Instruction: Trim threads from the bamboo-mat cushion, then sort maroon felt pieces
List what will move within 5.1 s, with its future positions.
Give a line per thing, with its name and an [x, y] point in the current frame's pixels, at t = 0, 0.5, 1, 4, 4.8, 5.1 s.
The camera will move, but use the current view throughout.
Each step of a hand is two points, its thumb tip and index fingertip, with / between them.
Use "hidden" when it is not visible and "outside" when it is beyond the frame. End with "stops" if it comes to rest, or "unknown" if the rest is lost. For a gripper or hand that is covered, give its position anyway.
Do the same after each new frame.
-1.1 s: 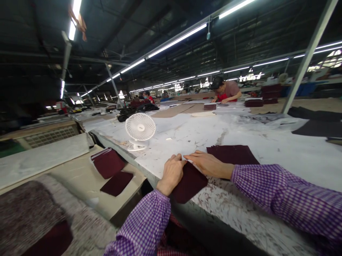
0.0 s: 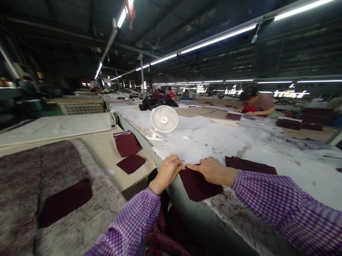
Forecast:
left hand: [185, 165]/[184, 168] [178, 165]/[181, 169] [177, 165]/[181, 160] outside outside outside
right hand: [203, 168]/[187, 166] [203, 169]/[186, 166] [195, 169]/[180, 165] [14, 167]/[20, 168] [80, 225]/[74, 230] [81, 226]/[74, 232]

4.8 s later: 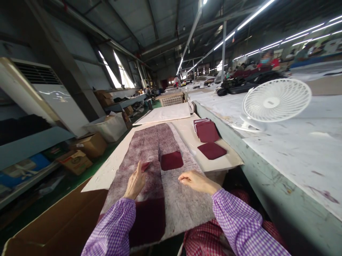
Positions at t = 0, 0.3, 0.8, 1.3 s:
left hand: [145, 174]/[142, 161] [146, 169]/[145, 161] [147, 167]/[148, 164] [145, 171]/[148, 166]

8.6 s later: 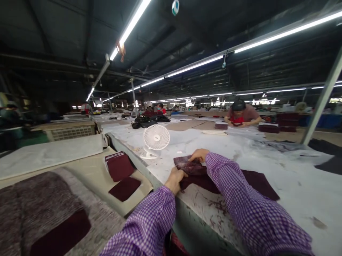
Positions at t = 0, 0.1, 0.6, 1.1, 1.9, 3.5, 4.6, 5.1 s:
maroon felt piece: hidden hidden hidden hidden hidden [208, 170] [207, 215] [213, 215]

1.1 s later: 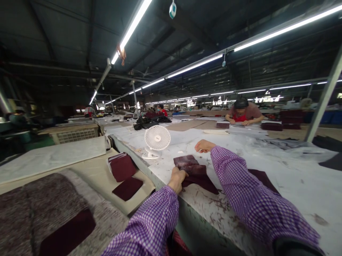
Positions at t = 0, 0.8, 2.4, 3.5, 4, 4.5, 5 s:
maroon felt piece: hidden hidden [208, 169] [207, 212] [213, 212] [213, 218] [212, 217]
left hand: [187, 169]/[184, 168] [193, 176]/[183, 163] [195, 171]/[189, 162] [196, 188]/[197, 183] [205, 177]/[205, 189] [205, 189]/[211, 189] [206, 189]/[211, 187]
right hand: [191, 150]/[193, 151] [195, 168]/[192, 166] [204, 155]/[202, 156] [214, 196]/[211, 192] [216, 202]/[208, 193] [218, 182]/[216, 186] [218, 184]/[215, 186]

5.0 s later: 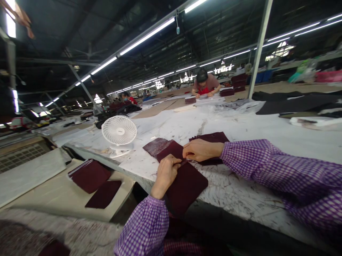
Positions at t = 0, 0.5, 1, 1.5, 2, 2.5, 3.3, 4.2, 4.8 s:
maroon felt piece: [187, 186] [187, 186] [187, 188] [182, 189] [179, 193] [177, 193] [172, 198] [207, 144] [204, 144]
maroon felt piece: [170, 151] [170, 151] [170, 151] [170, 151] [170, 151] [170, 151] [170, 151] [170, 151] [165, 158]
left hand: [179, 165]/[183, 161] [179, 165]/[185, 162] [180, 163]/[185, 165] [168, 171]/[173, 174] [168, 173]/[170, 174] [162, 176]/[163, 177] [156, 184]/[159, 175] [178, 168]/[175, 162] [156, 164]/[160, 165]
right hand: [188, 157]/[187, 159] [185, 160]/[187, 161] [190, 160]/[181, 163] [189, 164]/[179, 166] [188, 166]/[171, 171] [188, 166]/[171, 172] [176, 173]/[158, 179] [203, 133]/[198, 130] [173, 158]/[168, 153]

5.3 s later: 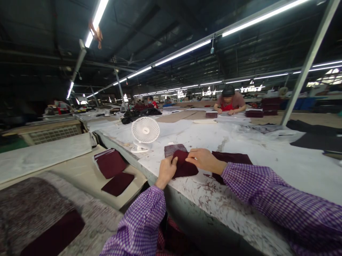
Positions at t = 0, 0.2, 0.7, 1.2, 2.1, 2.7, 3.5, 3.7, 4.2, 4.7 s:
maroon felt piece: [183, 164] [153, 150] [182, 169] [199, 199] [200, 197] [199, 197] [197, 197] [198, 197] [197, 195] [233, 168]
left hand: [178, 157]/[179, 162] [149, 148]/[154, 150] [183, 171]/[183, 177] [194, 172]/[194, 170] [197, 174]/[201, 177] [194, 175]/[198, 177] [180, 178]/[181, 179] [175, 177]/[177, 181] [177, 180]/[178, 176] [186, 174]/[188, 175]
right hand: [186, 159]/[188, 161] [186, 167]/[186, 167] [189, 155]/[185, 167] [202, 180]/[193, 162] [206, 172]/[200, 176] [206, 175]/[200, 177] [200, 178]/[182, 177] [196, 178]/[179, 178] [199, 180]/[200, 177] [236, 156]/[232, 152]

